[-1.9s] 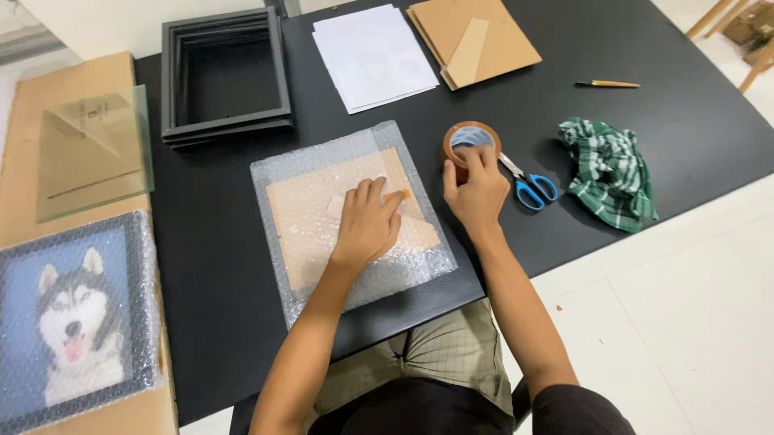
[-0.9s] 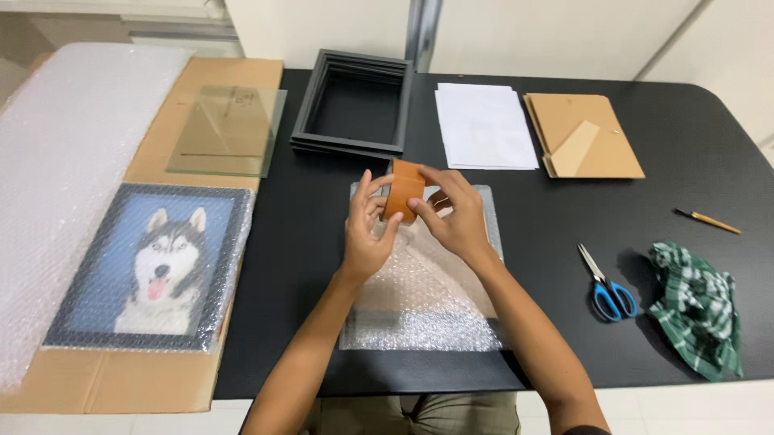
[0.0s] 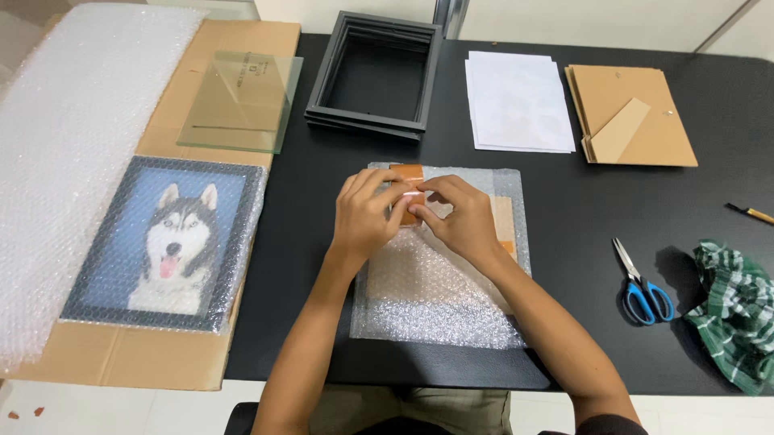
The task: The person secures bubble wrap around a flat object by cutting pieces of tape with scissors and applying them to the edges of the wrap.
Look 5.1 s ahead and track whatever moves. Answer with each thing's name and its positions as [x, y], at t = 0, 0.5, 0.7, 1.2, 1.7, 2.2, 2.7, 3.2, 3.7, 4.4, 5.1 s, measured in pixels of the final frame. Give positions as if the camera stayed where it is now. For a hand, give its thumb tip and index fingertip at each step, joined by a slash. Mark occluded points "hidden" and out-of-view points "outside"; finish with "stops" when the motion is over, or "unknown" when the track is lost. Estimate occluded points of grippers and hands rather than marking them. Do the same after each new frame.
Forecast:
brown packing tape roll: [406, 193] [405, 197] [404, 197] [409, 196] [414, 215] [460, 225] [616, 289] [634, 317] [640, 325] [648, 331] [645, 331]
blue-handled scissors: [641, 288] [641, 288] [641, 288] [641, 288] [641, 288] [641, 288] [641, 288] [641, 288] [651, 307] [701, 354] [691, 340]
left hand: [413, 196]/[411, 192] [405, 191]/[405, 188] [407, 185]/[401, 187] [410, 184]/[402, 189] [400, 180]/[400, 178] [463, 192]/[463, 197] [641, 253]/[636, 260] [666, 291]/[663, 293] [664, 319]/[671, 300] [663, 348]/[683, 311] [659, 350]/[681, 311]
right hand: [410, 207]/[417, 188] [421, 200]/[416, 195] [420, 198]/[419, 197] [416, 188]/[422, 195] [422, 190]/[429, 192] [482, 197]/[486, 200] [663, 268]/[665, 275] [730, 313]/[735, 301] [656, 327]/[671, 322] [725, 389]/[702, 358] [707, 370]/[692, 351]

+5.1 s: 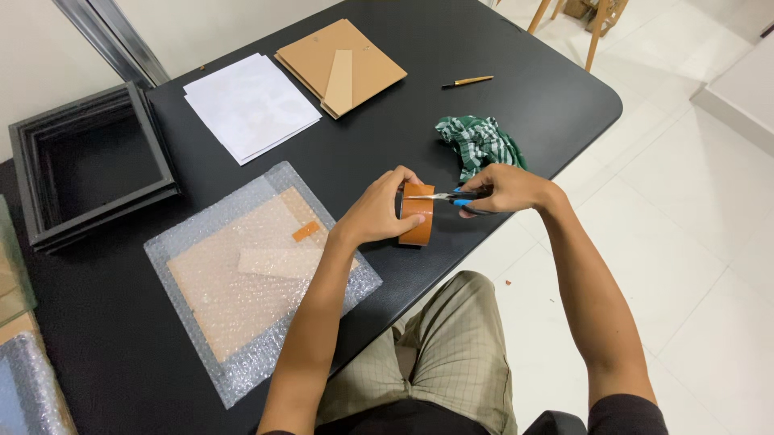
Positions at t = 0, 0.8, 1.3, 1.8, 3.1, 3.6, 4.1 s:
brown packing tape roll: [416, 215] [416, 220] [398, 224] [374, 182] stops
blue-handled scissors: [453, 197] [474, 189] [435, 189] [447, 188] stops
short strip of brown tape: hidden [415, 180] [381, 194] [322, 211] [267, 192] [268, 191] [279, 189]
left hand: [423, 222]/[417, 187] [421, 226]/[410, 177] [402, 237]/[377, 191] [334, 235]/[322, 208] [272, 238]/[267, 208] [279, 215]/[272, 201] [284, 211]/[278, 194]
right hand: [462, 211]/[454, 204] [480, 211]/[473, 194] [445, 195]/[452, 187] [365, 210]/[364, 197] [286, 182]/[283, 182] [287, 183]/[282, 184] [295, 184]/[299, 179]

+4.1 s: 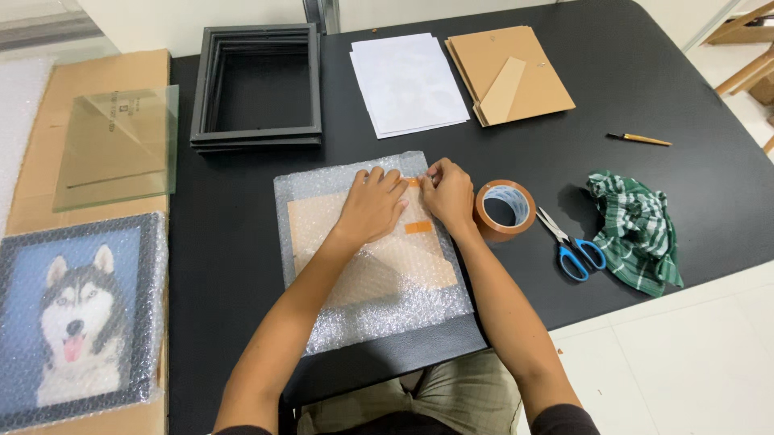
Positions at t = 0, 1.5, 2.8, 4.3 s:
brown packing tape roll: [503, 209] [535, 235] stops
left hand: [406, 203]/[406, 184] [541, 255]/[549, 229] [543, 226]/[537, 233] [540, 227]/[542, 222]
right hand: [425, 180]/[430, 177] [549, 248]/[556, 240] [551, 237]/[548, 232] [583, 259]/[596, 246]

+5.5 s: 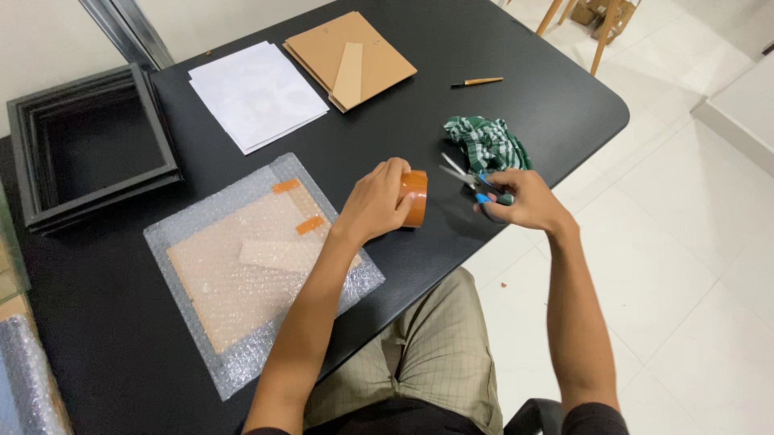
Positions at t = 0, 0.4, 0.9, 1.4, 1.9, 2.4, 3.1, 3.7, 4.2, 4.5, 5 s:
brown packing tape roll: [412, 198] [415, 199] [415, 206] [416, 205] [418, 209] [412, 210] [378, 179] stops
blue-handled scissors: [476, 184] [463, 195] [456, 195] [456, 195] [458, 198] [452, 195] stops
short strip of brown tape: hidden hidden hidden hidden hidden [410, 168] [323, 233] [350, 239] [343, 247] [360, 241] [352, 248]
left hand: [410, 195]/[407, 176] [412, 197]/[409, 179] [413, 225]/[413, 185] [414, 224]/[414, 185] [416, 226]/[416, 182] [413, 229]/[402, 171] [329, 256]/[320, 236] [321, 285]/[311, 235] [336, 264]/[338, 260] [321, 264]/[335, 264] [328, 270]/[328, 269]
right hand: [483, 205]/[480, 190] [477, 217]/[474, 194] [467, 212]/[455, 190] [463, 210]/[456, 200] [470, 210]/[461, 203] [457, 210]/[466, 200] [367, 205]/[370, 195] [362, 231]/[360, 232] [353, 263]/[348, 242] [370, 235]/[369, 235] [364, 243]/[360, 242]

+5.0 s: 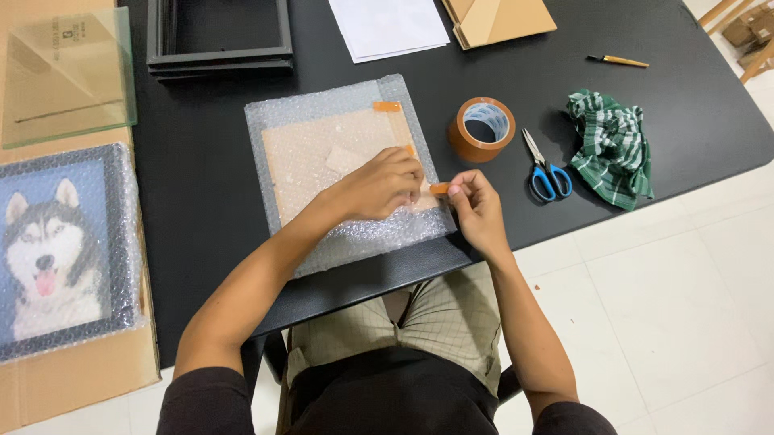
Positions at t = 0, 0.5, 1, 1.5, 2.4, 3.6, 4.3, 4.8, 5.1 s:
brown packing tape roll: [481, 129] [481, 129] [481, 129] [481, 129] [481, 129] [481, 129] [477, 119] [316, 92] [284, 94]
short strip of brown tape: [440, 188] [432, 201] [433, 205] [418, 207] stops
left hand: [409, 202]/[409, 201] [426, 197]/[429, 197] [407, 203]/[410, 199] [414, 201]/[418, 192] [414, 200]/[425, 193] [360, 179]/[364, 156] [330, 152]/[322, 137] [324, 138]/[306, 111] [296, 126]/[291, 110]
right hand: [453, 188]/[450, 185] [442, 195]/[442, 194] [443, 199]/[442, 197] [429, 205]/[429, 202] [422, 208]/[430, 203] [404, 180]/[398, 173] [450, 132]/[470, 128] [325, 131]/[326, 102] [300, 108]/[296, 53]

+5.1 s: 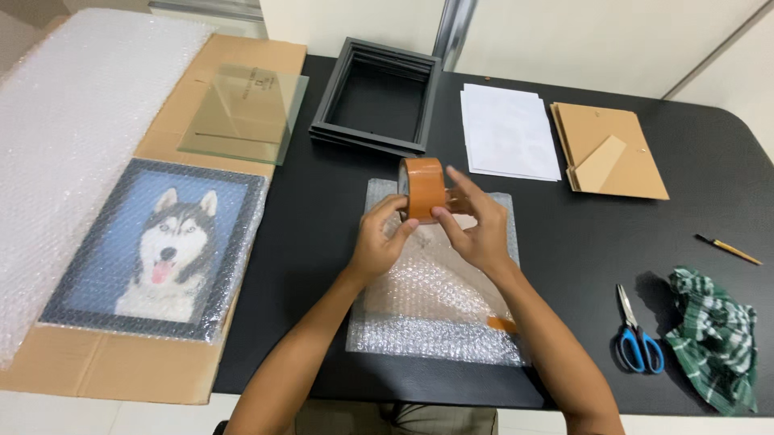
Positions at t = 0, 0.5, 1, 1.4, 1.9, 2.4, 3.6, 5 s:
brown packing tape roll: [422, 190] [424, 196] [420, 217] [420, 217] [426, 220] [538, 254] [642, 337] [645, 345]
blue-handled scissors: [635, 336] [635, 336] [635, 336] [635, 336] [635, 336] [635, 336] [689, 355] [666, 346]
left hand: [422, 218]/[421, 203] [423, 220]/[422, 207] [418, 219]/[398, 218] [422, 208]/[413, 213] [432, 215]/[421, 219] [546, 230]/[530, 228] [623, 304]/[628, 301] [612, 339]/[634, 314]
right hand: [433, 206]/[450, 166] [442, 206]/[445, 195] [437, 215]/[437, 205] [432, 221]/[431, 208] [437, 224]/[434, 218] [553, 237]/[549, 242] [698, 386]/[712, 364] [684, 369]/[676, 348]

